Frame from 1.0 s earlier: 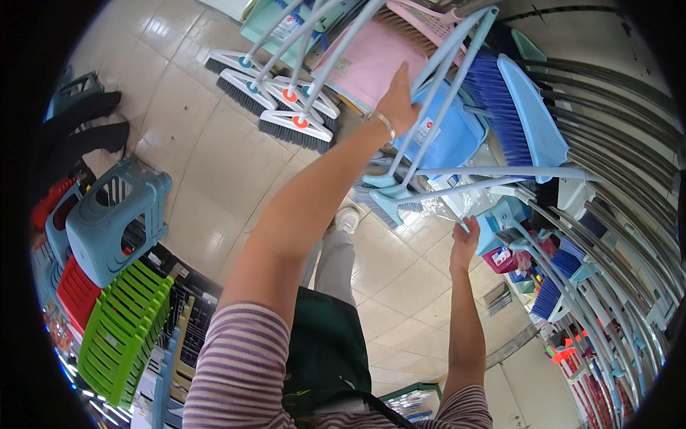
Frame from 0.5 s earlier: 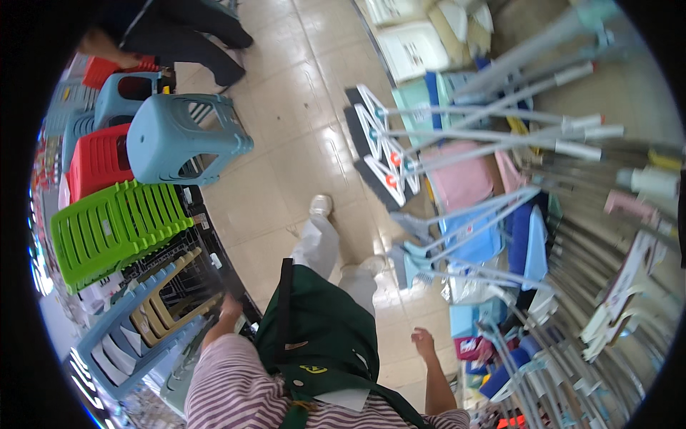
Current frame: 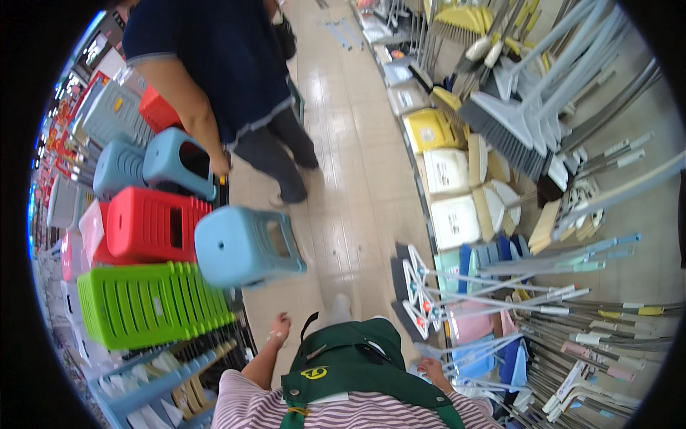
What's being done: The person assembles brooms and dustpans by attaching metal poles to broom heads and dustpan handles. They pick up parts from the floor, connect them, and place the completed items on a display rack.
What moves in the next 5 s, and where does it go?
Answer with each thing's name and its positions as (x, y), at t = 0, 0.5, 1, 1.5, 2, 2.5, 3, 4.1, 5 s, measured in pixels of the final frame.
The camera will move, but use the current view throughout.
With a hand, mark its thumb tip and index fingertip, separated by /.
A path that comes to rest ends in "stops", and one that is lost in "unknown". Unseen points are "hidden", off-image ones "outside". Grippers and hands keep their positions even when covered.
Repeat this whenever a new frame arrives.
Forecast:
bundle of light blue dustpan handles: (343, 34) (343, 34) (343, 34) (343, 34) (343, 34) (343, 34) (339, 39) (321, 7) outside
left hand: (288, 319)/(287, 313) (367, 136)/(369, 133) (324, 107)/(324, 110) (306, 45)/(304, 47) (289, 33)/(288, 36) (314, 21)/(314, 24) (338, 43)/(333, 47) (329, 9)/(330, 11) outside
right hand: (421, 363)/(419, 360) (422, 219)/(423, 223) (366, 58)/(365, 58) (395, 76)/(397, 80) (352, 23)/(352, 25) (344, 33)/(345, 34) (351, 41)/(356, 39) (327, 7)/(328, 9) outside

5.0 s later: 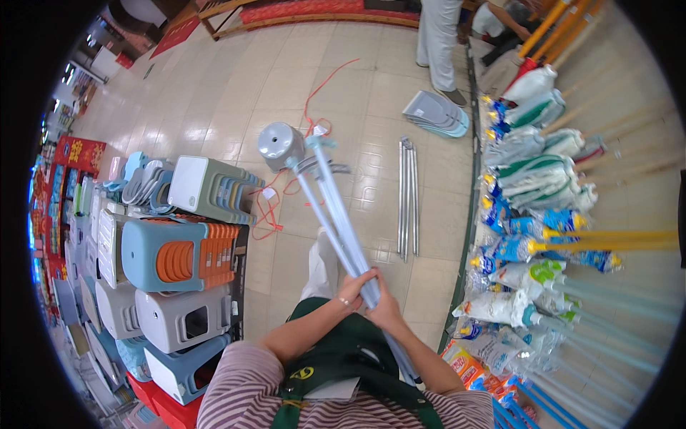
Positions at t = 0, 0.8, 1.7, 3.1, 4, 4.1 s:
bundle of light blue dustpan handles: (352, 252) (419, 183) (407, 198) (383, 213) (390, 207) (392, 202)
stack of gray and light blue dustpans: (435, 114) (435, 114) (441, 113) (418, 110) (394, 111) (393, 107)
left hand: (375, 274)/(373, 267) (348, 143)/(347, 137) (432, 128)/(439, 116) (400, 117)/(420, 115) (371, 119)/(390, 117) (371, 116)/(389, 115)
right hand: (369, 306)/(380, 269) (392, 203)/(410, 203) (367, 202)/(386, 206) (351, 211)/(365, 220) (363, 203)/(375, 218) (365, 199)/(377, 213)

